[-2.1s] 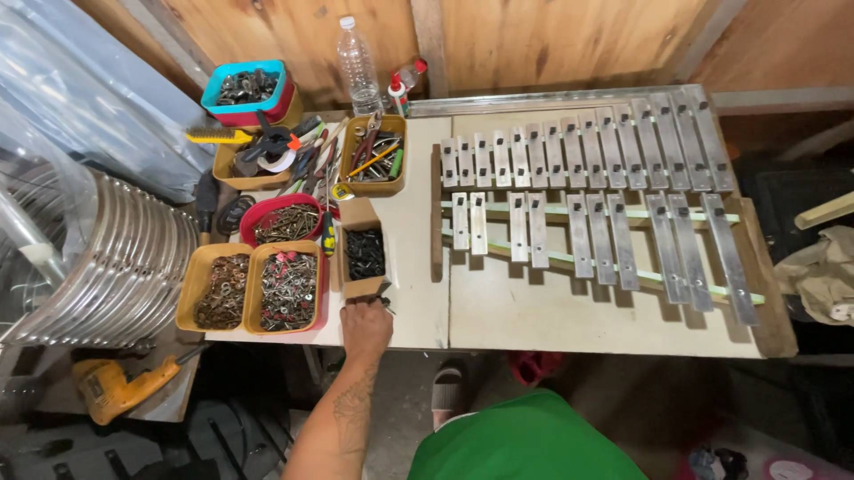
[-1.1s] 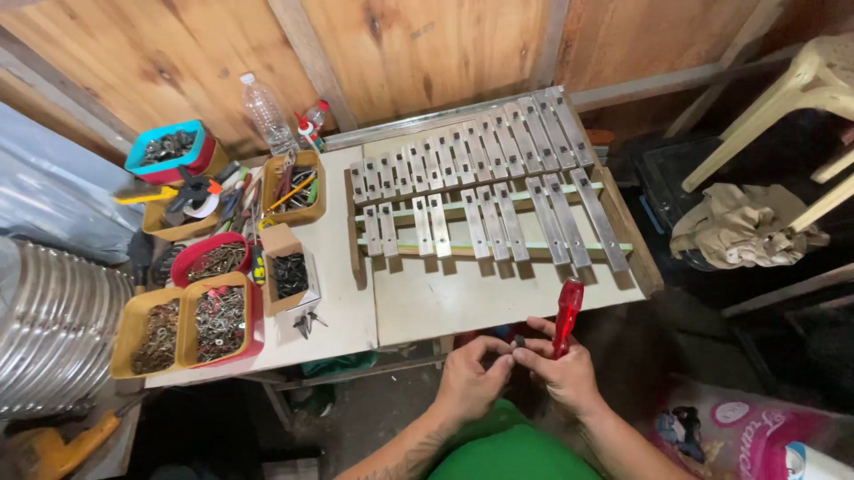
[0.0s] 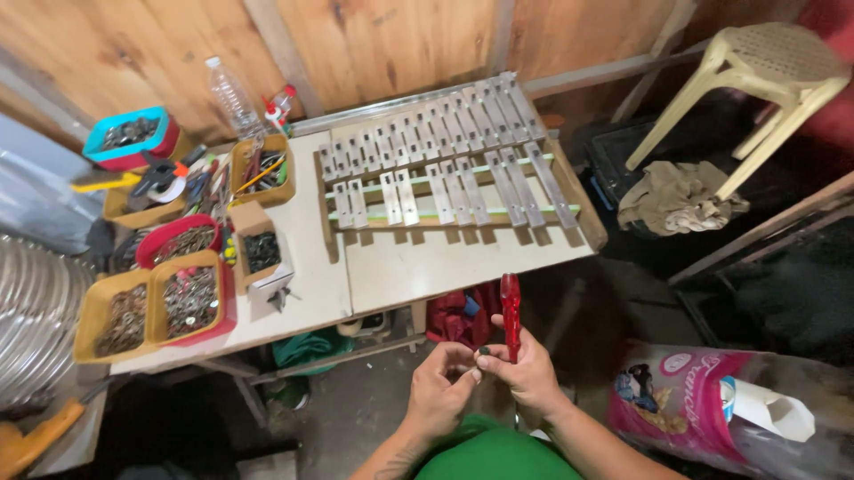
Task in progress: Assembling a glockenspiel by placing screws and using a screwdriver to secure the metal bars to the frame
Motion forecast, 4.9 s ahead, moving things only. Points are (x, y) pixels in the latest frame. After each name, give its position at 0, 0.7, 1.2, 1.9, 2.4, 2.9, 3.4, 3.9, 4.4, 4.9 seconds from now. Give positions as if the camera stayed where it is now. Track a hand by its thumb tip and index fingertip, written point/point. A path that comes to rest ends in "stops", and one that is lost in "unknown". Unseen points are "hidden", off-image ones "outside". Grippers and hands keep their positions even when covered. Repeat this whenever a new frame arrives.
red-handled screwdriver: (511, 333) (634, 268) (613, 171) (528, 213) (574, 240) (611, 223) (640, 142) (635, 141) (628, 127) (629, 123)
black screw with rubber washer: (479, 355) hidden hidden (609, 174) (584, 166) (569, 176) (568, 188) stops
left hand: (476, 370)/(473, 359) (646, 247)/(626, 248) (631, 170)/(622, 174) (537, 196)/(519, 206) (581, 232)/(561, 233) (619, 214)/(589, 223) (642, 138)/(621, 144) (635, 139)/(620, 139) (631, 125)/(616, 125) (629, 122)/(618, 120)
right hand: (481, 359)/(494, 319) (643, 302)/(626, 271) (649, 296)/(640, 281) (609, 177)/(603, 173) (586, 168)/(579, 168) (574, 181)/(565, 178) (569, 187)/(565, 185) stops

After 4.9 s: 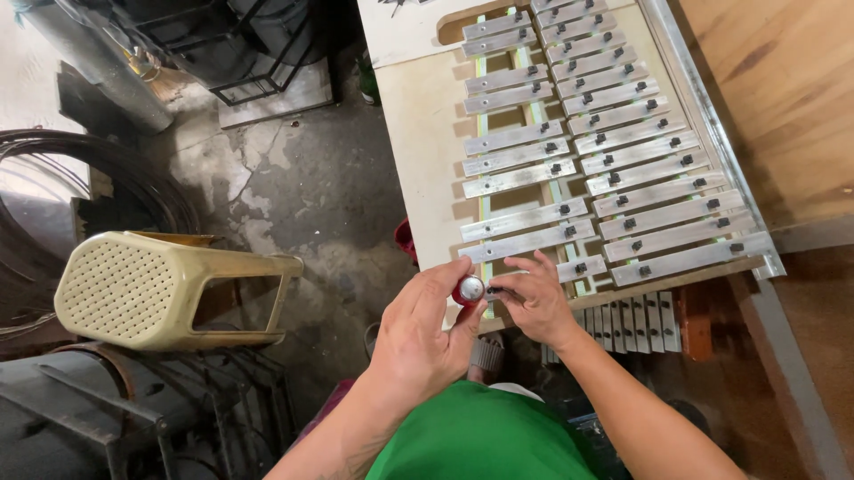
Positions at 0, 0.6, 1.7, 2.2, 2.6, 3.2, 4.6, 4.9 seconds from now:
red-handled screwdriver: (468, 291) (488, 290) (510, 292) (506, 296) (507, 296) (510, 298) hidden hidden
left hand: (481, 300)/(465, 265) (504, 304)/(485, 268) (524, 292)/(514, 269) (522, 300)/(510, 279) (522, 302)/(510, 279) (525, 299)/(510, 273) (528, 305)/(513, 299) (524, 303)/(513, 297)
right hand: (499, 296)/(491, 285) (497, 296)/(494, 287) (505, 298)/(495, 289) (560, 322)/(570, 335) (566, 327)/(633, 305) (521, 305)/(519, 289) (507, 296)/(515, 311) (509, 294)/(515, 309)

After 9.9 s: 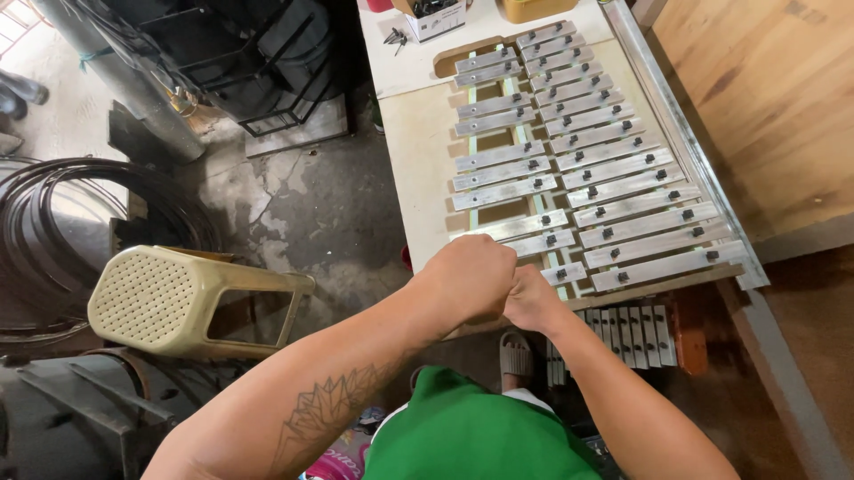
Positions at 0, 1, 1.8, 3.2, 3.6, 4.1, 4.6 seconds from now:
right hand: (500, 300)/(502, 301) (493, 302)/(499, 302) (485, 301)/(492, 299) (482, 300)/(487, 301) (478, 295)/(484, 298) (482, 295)/(483, 295) (475, 299)/(485, 301)

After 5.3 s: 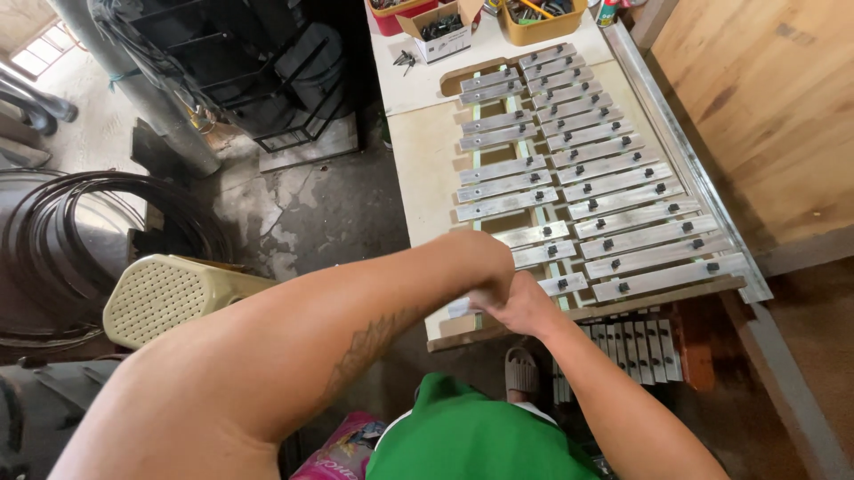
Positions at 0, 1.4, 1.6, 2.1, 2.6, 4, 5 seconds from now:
red-handled screwdriver: hidden hidden hidden hidden (384, 271) (341, 317) (429, 315)
left hand: (483, 287)/(471, 294) (484, 265)/(477, 271) (485, 281)/(476, 285) (505, 284)/(494, 286) (381, 303)/(374, 298) (325, 340)/(330, 327) (422, 327)/(415, 312)
right hand: (474, 304)/(481, 307) (468, 300)/(487, 309) (479, 304)/(486, 302) (492, 299)/(494, 284) (592, 370)/(591, 372) (554, 459)/(548, 448) (504, 326)/(501, 310)

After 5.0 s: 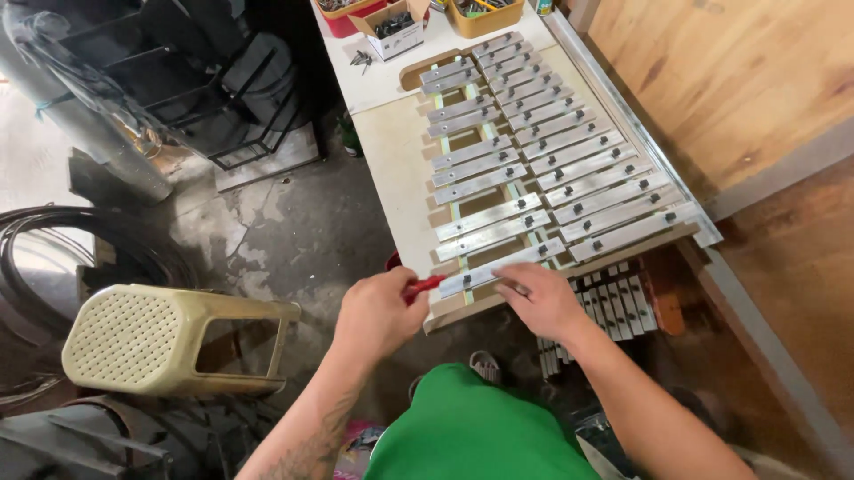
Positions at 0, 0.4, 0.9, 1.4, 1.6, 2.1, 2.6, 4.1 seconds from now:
red-handled screwdriver: (430, 284) (456, 270) (483, 265) hidden hidden hidden hidden (440, 206)
left hand: (425, 295)/(415, 284) (451, 274)/(437, 274) (468, 254)/(449, 262) (480, 253)/(472, 258) (483, 241)/(472, 247) (478, 254)/(472, 257) (489, 264)/(480, 267) (418, 217)/(416, 219)
right hand: (500, 287)/(495, 274) (461, 280)/(450, 268) (472, 278)/(469, 281) (467, 274)/(478, 278) (464, 269)/(475, 276) (467, 271)/(473, 275) (472, 272)/(474, 273) (500, 279)/(490, 267)

